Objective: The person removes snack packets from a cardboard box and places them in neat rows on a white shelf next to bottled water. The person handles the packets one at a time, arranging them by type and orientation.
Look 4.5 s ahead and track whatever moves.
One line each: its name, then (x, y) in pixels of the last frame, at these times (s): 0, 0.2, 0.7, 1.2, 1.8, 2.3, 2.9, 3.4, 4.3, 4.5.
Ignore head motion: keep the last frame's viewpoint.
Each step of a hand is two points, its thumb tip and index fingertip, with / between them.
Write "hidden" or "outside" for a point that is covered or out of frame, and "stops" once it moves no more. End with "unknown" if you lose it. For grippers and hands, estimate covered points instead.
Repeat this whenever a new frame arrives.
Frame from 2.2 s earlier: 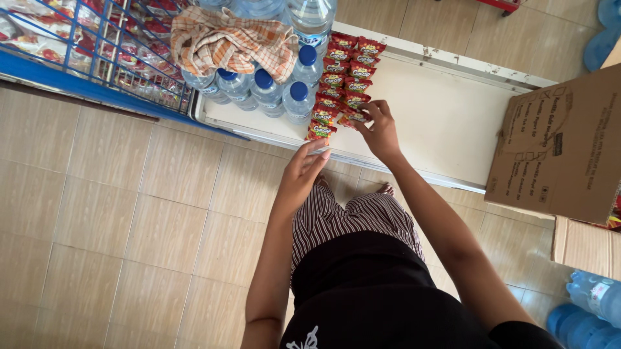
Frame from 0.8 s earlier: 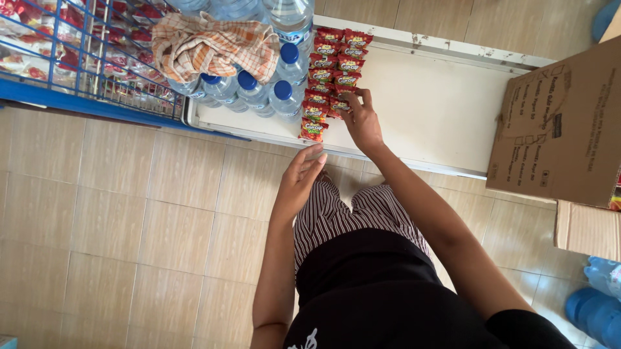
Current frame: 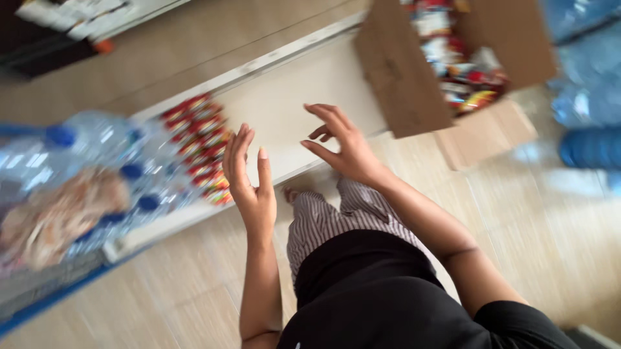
yellow-backed red snack packet: (477, 100) (477, 100) (477, 100) (462, 92) (439, 91) (392, 96) (396, 93) (401, 91) (399, 91) (395, 92)
red Cup Cup snack packet: hidden hidden hidden hidden hidden hidden hidden hidden (457, 80) (469, 48)
yellow snack packet: hidden (416, 63) (416, 63) (416, 63) (416, 63) (416, 63) (431, 75) (446, 87) (441, 96) (441, 96)
left hand: (265, 153)/(254, 132) (362, 127)/(356, 96) (450, 94)/(452, 64) (427, 81)/(424, 75) (449, 100)/(426, 96) (402, 90)/(382, 87) (403, 86)/(387, 83) (410, 86)/(392, 80) (409, 86)/(390, 81) (405, 87)/(387, 82)
right hand: (307, 147)/(308, 107) (408, 119)/(427, 79) (493, 93)/(493, 80) (486, 85)/(477, 76) (474, 92)/(469, 84) (481, 43)/(479, 21) (429, 104)/(412, 91) (447, 103)/(438, 73) (473, 78)/(460, 64) (486, 51)/(478, 39)

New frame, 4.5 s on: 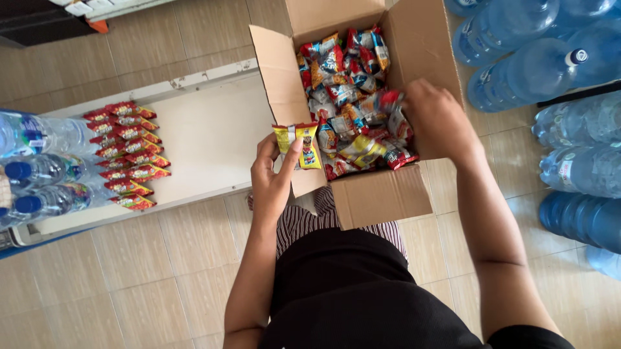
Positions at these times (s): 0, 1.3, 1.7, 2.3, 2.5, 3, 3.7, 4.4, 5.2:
yellow-backed red snack packet: (297, 145) (303, 123) (272, 119) (266, 122) (272, 126) (246, 128) (279, 130) (278, 128) (192, 164)
red Cup Cup snack packet: (394, 109) (330, 122) (301, 124) (296, 129) (297, 134) (275, 134) (306, 143) (306, 141) (210, 181)
red, blue and silver snack packet: hidden hidden (395, 154) (388, 149) (390, 146) (388, 122) (392, 96) (371, 108) hidden
left hand: (297, 146)/(291, 133) (340, 139)/(321, 120) (306, 135)/(283, 119) (299, 136)/(281, 124) (300, 140)/(278, 127) (279, 142)/(259, 129) (308, 153)/(293, 134) (309, 151)/(296, 132) (197, 182)/(203, 164)
right hand: (410, 115)/(404, 100) (363, 159)/(348, 152) (401, 171)/(390, 132) (407, 153)/(396, 141) (407, 147)/(394, 133) (406, 126)/(407, 119) (418, 99)/(421, 91) (437, 96)/(441, 87) (240, 181)/(238, 165)

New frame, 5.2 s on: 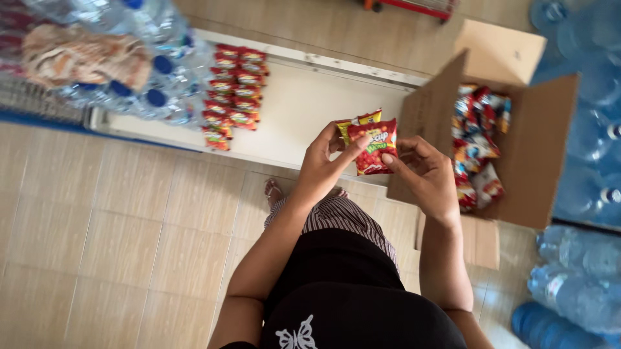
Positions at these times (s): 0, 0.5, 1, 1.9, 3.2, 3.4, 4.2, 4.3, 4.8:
yellow-backed red snack packet: (359, 124) (256, 123) (143, 131) (146, 138) (231, 153) (245, 140) (248, 132) (248, 131) (255, 141)
red Cup Cup snack packet: (374, 146) (278, 144) (248, 125) (249, 123) (255, 123) stops
left hand: (365, 142)/(362, 129) (260, 137)/(258, 123) (138, 135)/(144, 127) (143, 141)/(150, 132) (223, 170)/(217, 145) (217, 160)/(198, 126) (237, 151)/(229, 139) (238, 150)/(230, 139) (235, 154)/(230, 140)
right hand: (388, 159)/(390, 145) (302, 134)/(302, 129) (259, 125)/(261, 121) (258, 121)/(264, 116) (242, 137)/(240, 136) (251, 138)/(254, 127) (250, 135)/(255, 120) (250, 134)/(257, 120) (257, 141)/(271, 123)

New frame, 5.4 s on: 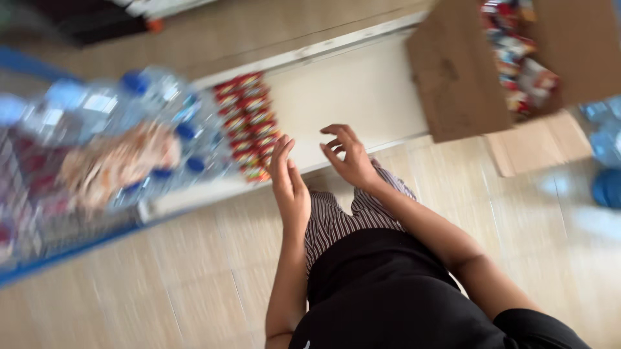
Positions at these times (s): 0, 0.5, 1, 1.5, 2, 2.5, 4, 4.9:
blue, red and orange snack packet: hidden hidden hidden hidden hidden (449, 35) (419, 113) (319, 143)
blue, red and orange snack packet: hidden hidden hidden hidden hidden hidden (387, 103) (272, 150)
blue, red and orange snack packet: hidden hidden hidden hidden hidden hidden (354, 115) (250, 157)
left hand: (291, 160)/(293, 141) (449, 104)/(460, 80) (492, 93)/(495, 54) (480, 91)/(482, 58) (473, 96)/(472, 65) (476, 97)/(474, 72) (377, 123)/(349, 100) (269, 162)/(249, 149)
right hand: (321, 145)/(322, 130) (525, 102)/(529, 85) (494, 47)/outside (437, 83)/(438, 25) (435, 87)/(436, 26) (439, 84)/(432, 39) (417, 123)/(403, 97) (323, 146)/(317, 122)

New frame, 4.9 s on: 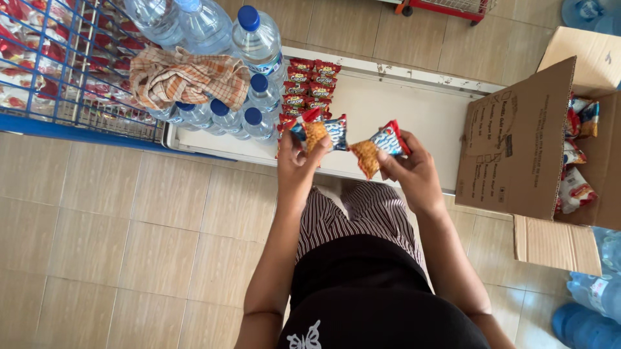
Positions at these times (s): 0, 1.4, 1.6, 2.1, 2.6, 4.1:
blue, red and orange snack packet: (379, 148) (343, 73) (341, 74) (341, 73) (349, 76) (349, 76)
blue, red and orange snack packet: (332, 134) (320, 134) (322, 135) (325, 138) (329, 134) (346, 87)
blue, red and orange snack packet: (310, 130) (297, 127) (300, 128) (303, 131) (304, 129) (293, 141)
left hand: (326, 142)/(310, 123) (312, 137)/(298, 123) (315, 139)/(303, 125) (319, 142)/(305, 127) (318, 141)/(303, 125) (300, 152)/(293, 135)
right hand: (379, 153)/(382, 130) (345, 80)/(346, 65) (342, 80)/(344, 66) (343, 82)/(349, 55) (346, 114)/(338, 108) (346, 99)/(354, 71)

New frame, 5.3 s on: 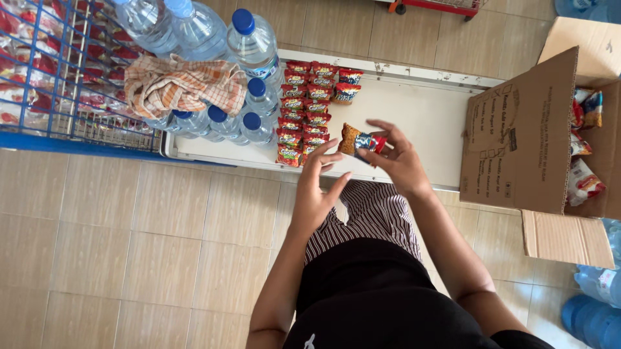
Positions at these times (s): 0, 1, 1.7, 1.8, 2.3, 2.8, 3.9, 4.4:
blue, red and orange snack packet: (363, 143) (338, 102) (350, 112) stops
bunch of red and blue snack packets: hidden hidden hidden hidden (614, 109) (549, 114) (600, 185) (579, 172)
left hand: (351, 174)/(342, 155) (304, 161)/(304, 154) (365, 148)/(368, 140) (394, 147)/(397, 139) (556, 170)/(571, 159) (551, 160)/(561, 146) (566, 206)/(568, 176) (557, 192)/(549, 168)
right hand: (363, 154)/(368, 128) (340, 110)/(342, 93) (402, 133)/(408, 121) (444, 134)/(450, 123) (620, 138)/outside (534, 116)/(547, 100) (599, 172)/outside (596, 134)/(618, 116)

